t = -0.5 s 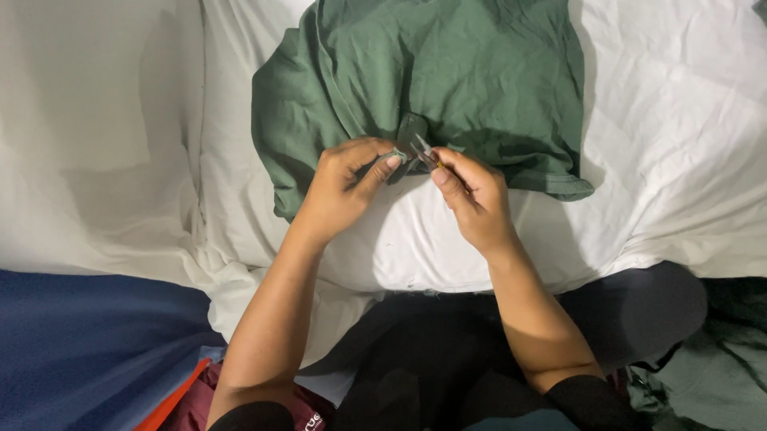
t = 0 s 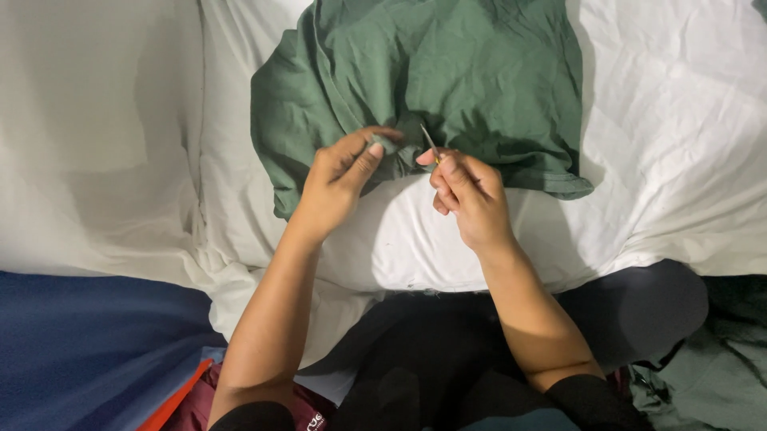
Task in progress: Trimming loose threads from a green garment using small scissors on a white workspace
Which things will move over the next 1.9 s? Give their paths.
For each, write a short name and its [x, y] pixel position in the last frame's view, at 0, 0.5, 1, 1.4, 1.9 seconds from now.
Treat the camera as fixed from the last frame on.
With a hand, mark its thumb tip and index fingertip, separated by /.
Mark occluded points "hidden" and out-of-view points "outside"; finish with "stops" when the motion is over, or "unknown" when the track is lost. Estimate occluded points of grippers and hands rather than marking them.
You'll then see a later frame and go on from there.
small yellow-handled thread scissors: [435, 152] [421, 158] [422, 154] [464, 153] [473, 153]
left hand: [382, 146]/[395, 149] [367, 146]/[378, 170] [376, 154]/[391, 165] [354, 142]/[367, 157] [284, 109]/[305, 122]
right hand: [449, 160]/[427, 161] [395, 164]/[403, 145] [403, 153]/[405, 148] [442, 148]/[444, 142] [451, 147]/[461, 143]

